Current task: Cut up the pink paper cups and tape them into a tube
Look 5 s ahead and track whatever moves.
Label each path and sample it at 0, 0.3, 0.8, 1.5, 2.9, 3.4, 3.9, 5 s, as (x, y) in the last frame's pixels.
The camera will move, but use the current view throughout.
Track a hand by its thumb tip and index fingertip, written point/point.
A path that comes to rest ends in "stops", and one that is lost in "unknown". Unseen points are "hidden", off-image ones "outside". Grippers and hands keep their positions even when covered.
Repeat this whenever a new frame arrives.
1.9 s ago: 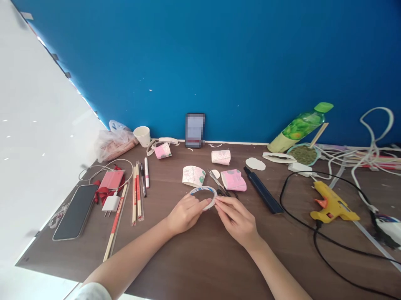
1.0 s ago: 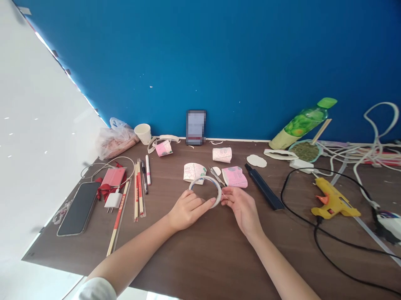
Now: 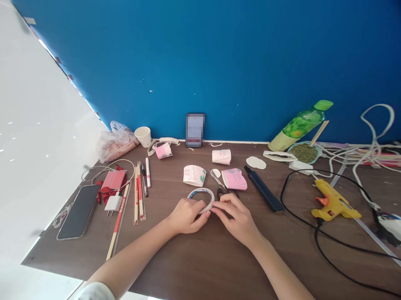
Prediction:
roll of white double-sided tape: (201, 201) (198, 198) (193, 195) (192, 194) (163, 176) stops
pale pink paper cup piece with green print: (194, 175) (194, 175) (194, 175) (194, 175) (201, 181) (210, 199) (208, 192) (203, 191)
short white strip of tape: hidden hidden (209, 205) (209, 205) hidden hidden (216, 193) (208, 192)
left hand: (207, 211)/(201, 215) (206, 210)/(203, 211) (204, 207)/(200, 210) (205, 207)/(202, 206) (196, 183)/(192, 175) (207, 197)/(206, 192) (204, 199)/(208, 198) (202, 196)/(204, 189)
right hand: (217, 208)/(212, 206) (219, 203)/(216, 202) (220, 206)/(214, 206) (215, 206)/(211, 206) (216, 200)/(233, 180) (216, 202)/(232, 189) (226, 204)/(222, 187) (219, 204)/(215, 189)

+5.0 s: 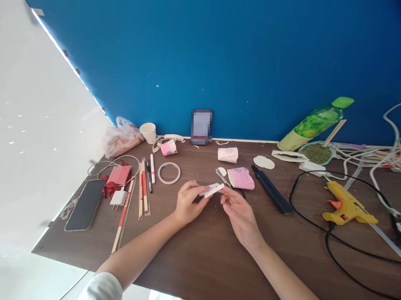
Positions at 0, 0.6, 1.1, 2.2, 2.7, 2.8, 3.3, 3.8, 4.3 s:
pale pink paper cup piece with green print: (210, 189) (211, 188) (213, 188) (217, 197) (219, 198) (219, 198) (218, 199) (215, 202) (215, 201)
short white strip of tape: (214, 191) (214, 190) (216, 188) (219, 199) (219, 201) (219, 201) (218, 202) (214, 202) hidden
left hand: (208, 194)/(210, 188) (208, 194)/(210, 187) (207, 194)/(212, 189) (210, 202)/(216, 200) (211, 204)/(216, 200) (211, 204)/(216, 200) (211, 203)/(216, 200) (213, 205)/(218, 200) (217, 206)/(219, 204)
right hand: (226, 203)/(222, 187) (226, 205)/(222, 187) (224, 203)/(221, 187) (226, 200)/(221, 197) (226, 201)/(223, 199) (226, 201)/(224, 200) (225, 202)/(223, 200) (223, 203)/(219, 204) (222, 204)/(218, 204)

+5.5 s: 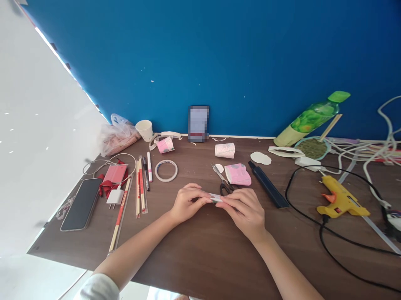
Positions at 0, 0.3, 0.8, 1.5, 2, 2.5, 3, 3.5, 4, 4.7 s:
pale pink paper cup piece with green print: (214, 198) (214, 202) (213, 206) (205, 219) (203, 217) (203, 216) (208, 214) (213, 203) (215, 202) (213, 199)
right hand: (220, 201)/(221, 201) (219, 204)/(220, 201) (224, 201)/(219, 198) (221, 204)/(215, 206) (221, 205)/(215, 206) (220, 210)/(214, 207) (223, 204)/(218, 209) (223, 201)/(219, 197) (220, 203)/(217, 202) (220, 205)/(218, 207)

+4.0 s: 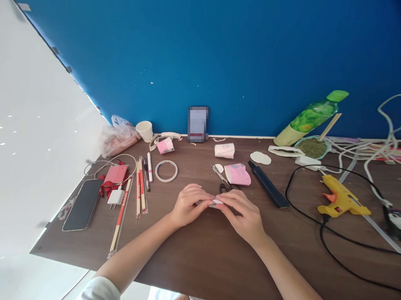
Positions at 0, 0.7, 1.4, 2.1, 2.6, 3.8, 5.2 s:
pale pink paper cup piece with green print: (214, 202) (213, 199) (213, 197) (212, 201) (205, 188) (214, 198) (211, 199)
left hand: (212, 202)/(214, 202) (211, 203)/(213, 202) (211, 204)/(214, 201) (208, 202)/(213, 195) (196, 180)/(202, 176) (212, 204)/(214, 197) (205, 197)/(213, 191)

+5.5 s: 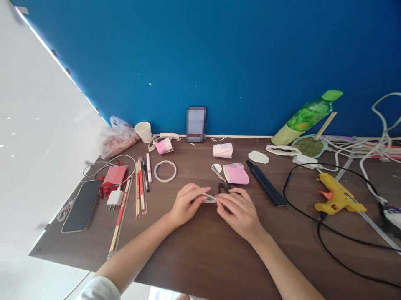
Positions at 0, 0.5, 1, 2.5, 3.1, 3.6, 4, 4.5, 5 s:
pale pink paper cup piece with green print: (209, 198) (209, 198) (208, 205) (194, 174) (197, 178) (197, 178) (197, 178) (196, 177) (194, 176)
left hand: (204, 197)/(212, 188) (203, 196)/(210, 184) (205, 196)/(209, 183) (190, 175)/(184, 167) (196, 179)/(186, 169) (197, 180)/(187, 170) (196, 179)/(187, 170) (194, 178)/(186, 169) (191, 176)/(187, 169)
right hand: (221, 201)/(216, 201) (221, 198)/(217, 198) (228, 193)/(223, 193) (205, 177)/(206, 175) (213, 177)/(211, 175) (214, 177)/(211, 176) (215, 176)/(211, 177) (215, 176)/(211, 177) (212, 179)/(209, 180)

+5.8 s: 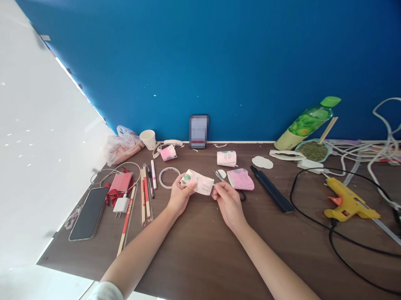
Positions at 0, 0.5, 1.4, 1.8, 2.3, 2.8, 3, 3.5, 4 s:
pale pink paper cup piece with green print: (198, 182) (192, 179) (186, 179) (201, 191) (208, 201) (206, 196) (204, 193) (204, 190) (208, 200)
short white strip of tape: (214, 185) (209, 185) (240, 167) (212, 169) (204, 169) stops
left hand: (196, 183)/(191, 175) (189, 178)/(185, 173) (185, 180)/(188, 173) (195, 187)/(194, 173) (201, 196)/(197, 174) (203, 193)/(194, 174) (205, 195)/(195, 178) (203, 201)/(204, 198) (205, 209)/(208, 210)
right hand: (216, 185)/(216, 191) (214, 186)/(215, 194) (249, 172)/(250, 171) (220, 191)/(221, 168) (214, 224)/(210, 174) (222, 193)/(212, 175) (213, 195)/(217, 175) (208, 205)/(215, 175) (208, 208)/(207, 178)

